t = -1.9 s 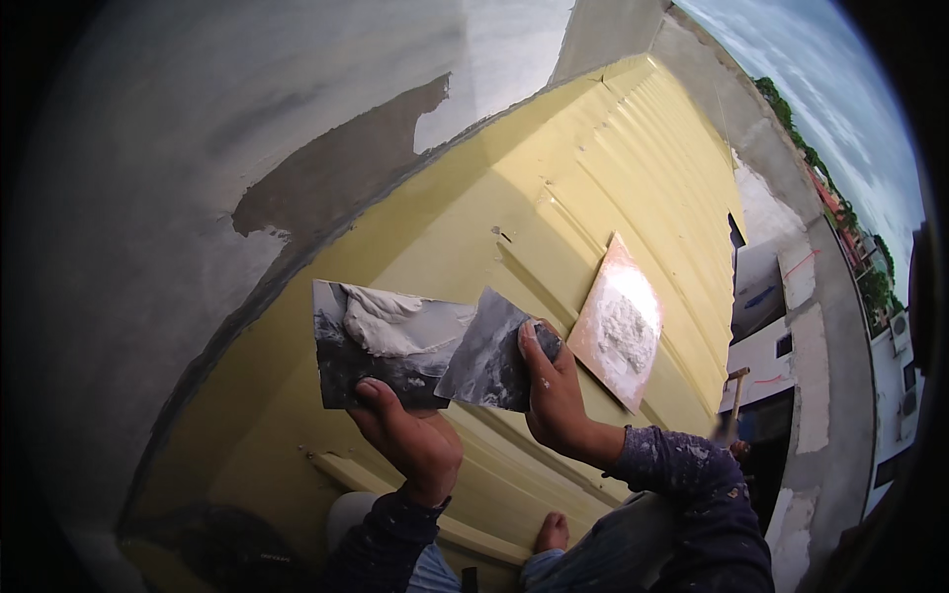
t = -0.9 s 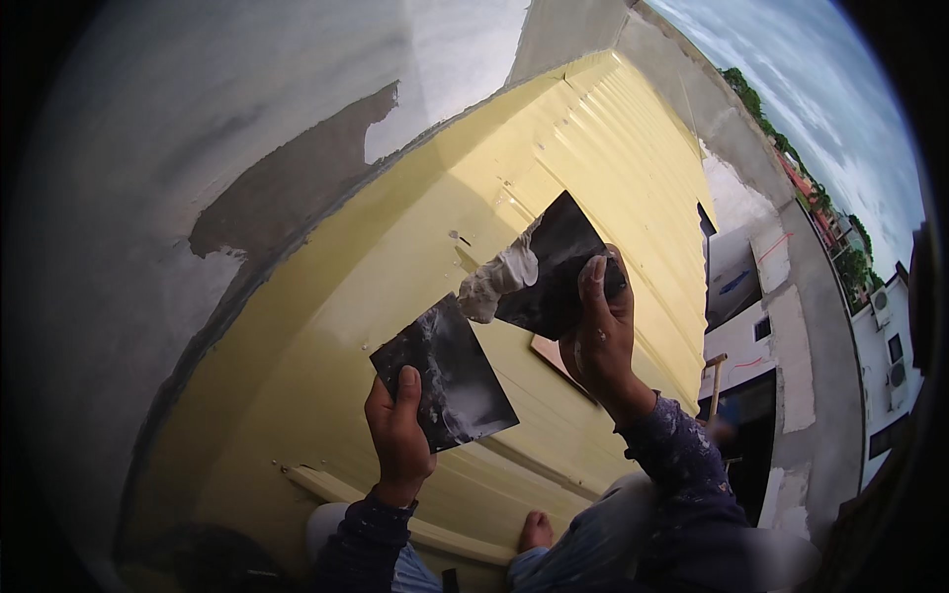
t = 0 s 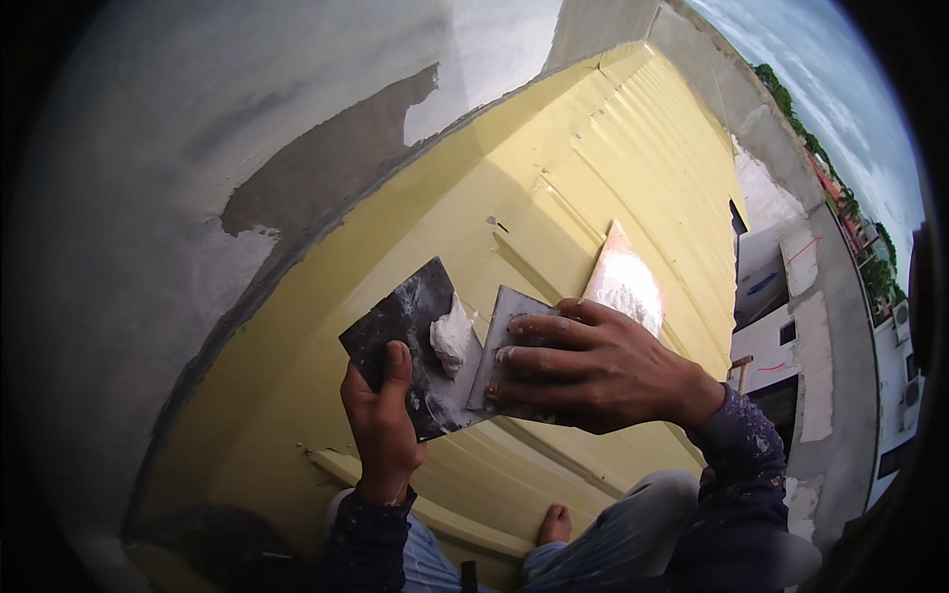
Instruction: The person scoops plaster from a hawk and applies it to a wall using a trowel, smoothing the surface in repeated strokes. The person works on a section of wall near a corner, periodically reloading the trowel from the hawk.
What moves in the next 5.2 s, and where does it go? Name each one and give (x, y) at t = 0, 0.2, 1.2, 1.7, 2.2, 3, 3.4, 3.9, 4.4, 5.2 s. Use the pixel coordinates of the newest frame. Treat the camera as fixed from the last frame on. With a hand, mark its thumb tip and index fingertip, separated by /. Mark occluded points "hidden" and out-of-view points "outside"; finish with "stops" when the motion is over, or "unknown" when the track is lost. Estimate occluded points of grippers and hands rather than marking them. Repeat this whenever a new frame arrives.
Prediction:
wide metal plate holding plaster (hawk): (420, 350) (416, 347) (500, 406) (524, 406) (405, 312) (473, 390) (491, 404) (510, 398) (409, 337) (376, 365)
metal scraper blade (trowel): (516, 353) (507, 330) (454, 76) (275, 185) (369, 372) (479, 84) (416, 93) (189, 295) (425, 397) (465, 368)
left hand: (391, 343)/(385, 316) (379, 344)/(363, 312) (488, 388)/(495, 384) (509, 396)/(517, 393) (431, 393)/(411, 346) (449, 371)/(462, 363) (487, 384)/(493, 379) (483, 382)/(492, 372) (400, 371)/(433, 347) (345, 364)/(350, 338)
right hand: (553, 400)/(510, 387) (533, 387)/(486, 374) (447, 86)/(449, 82) (263, 231)/(288, 177) (406, 400)/(329, 394) (469, 99)/(468, 97) (414, 112)/(418, 97) (217, 320)/(194, 262) (458, 411)/(394, 442) (498, 404)/(450, 405)

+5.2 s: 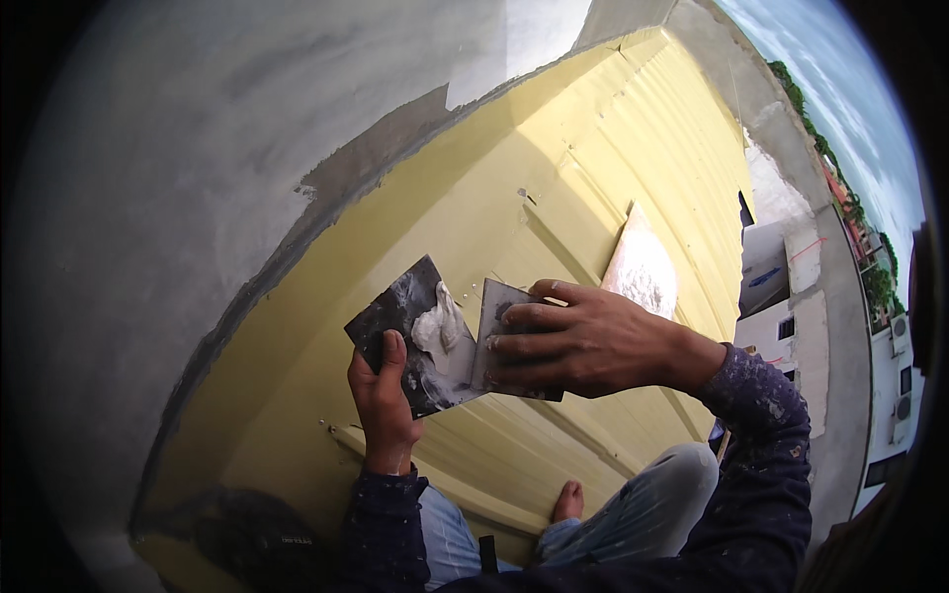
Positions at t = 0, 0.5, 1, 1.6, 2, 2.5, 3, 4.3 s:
wide metal plate holding plaster (hawk): (417, 337) (462, 350) (475, 356) (479, 356) (481, 355) (484, 356) (485, 358) (448, 347)
metal scraper blade (trowel): (515, 341) (472, 143) (451, 128) (447, 124) (426, 137) (428, 111) (389, 156) (545, 315)
left hand: (385, 336)/(386, 308) (430, 332)/(438, 322) (448, 337)/(460, 329) (453, 337)/(464, 330) (455, 338)/(467, 331) (459, 338)/(471, 332) (460, 338)/(472, 332) (415, 331)/(432, 317)
right hand: (547, 378)/(499, 379) (495, 131)/(477, 132) (473, 115)/(456, 117) (468, 100)/(452, 104) (441, 117)/(427, 124) (447, 85)/(431, 92) (400, 121)/(394, 135) (579, 363)/(522, 354)

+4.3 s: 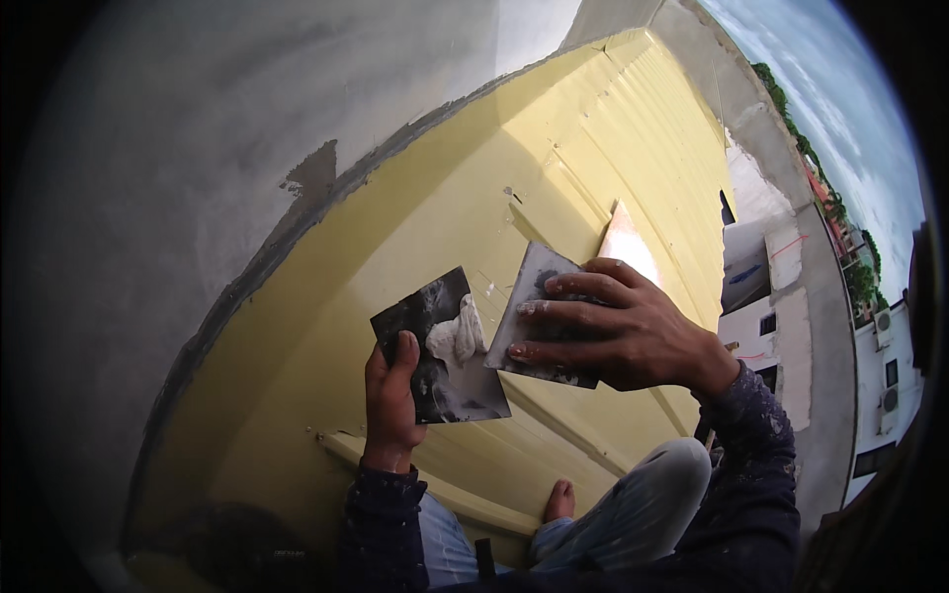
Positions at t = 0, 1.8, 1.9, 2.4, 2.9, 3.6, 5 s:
wide metal plate holding plaster (hawk): (440, 350) (468, 362) (469, 361) (446, 345) (412, 342) (485, 358) (429, 300)
metal scraper blade (trowel): (541, 316) (358, 176) (355, 175) (460, 234) (487, 244) (456, 90) (461, 394)
left hand: (406, 334)/(423, 320) (442, 342)/(453, 337) (442, 342)/(452, 336) (411, 335)/(435, 314) (377, 333)/(405, 308) (453, 339)/(472, 332) (401, 335)/(450, 318)
right hand: (576, 364)/(519, 356) (377, 153)/(360, 163) (373, 151)/(357, 164) (474, 278)/(437, 210) (503, 266)/(467, 241) (455, 85)/(447, 89) (499, 394)/(430, 457)

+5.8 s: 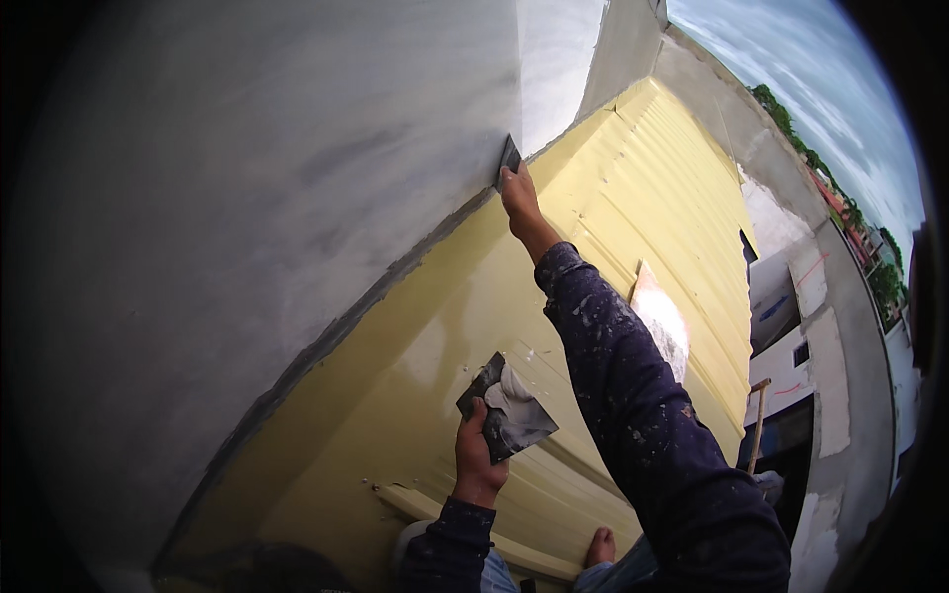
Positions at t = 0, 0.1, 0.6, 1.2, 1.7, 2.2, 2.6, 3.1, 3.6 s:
wide metal plate holding plaster (hawk): (507, 409) (515, 409) (525, 378) (492, 385) (642, 334) (654, 394) (660, 417) (633, 363) (656, 382)
metal scraper blade (trowel): (507, 160) (500, 164) (367, 241) (568, 285) (672, 369) (688, 397) (681, 400) (671, 405) (668, 384)
left hand: (475, 397)/(494, 383) (483, 397)/(501, 385) (526, 422)/(527, 402) (453, 380)/(474, 357) (613, 322)/(632, 308) (646, 368)/(658, 372) (655, 392)/(662, 398) (627, 360)/(600, 352) (653, 371)/(642, 367)
right hand: (505, 165)/(506, 159) (494, 171)/(494, 169) (353, 279)/(368, 243) (590, 301)/(566, 276) (662, 375)/(666, 335) (703, 380)/(699, 374) (689, 384)/(668, 396) (689, 399)/(677, 398) (685, 373)/(692, 366)

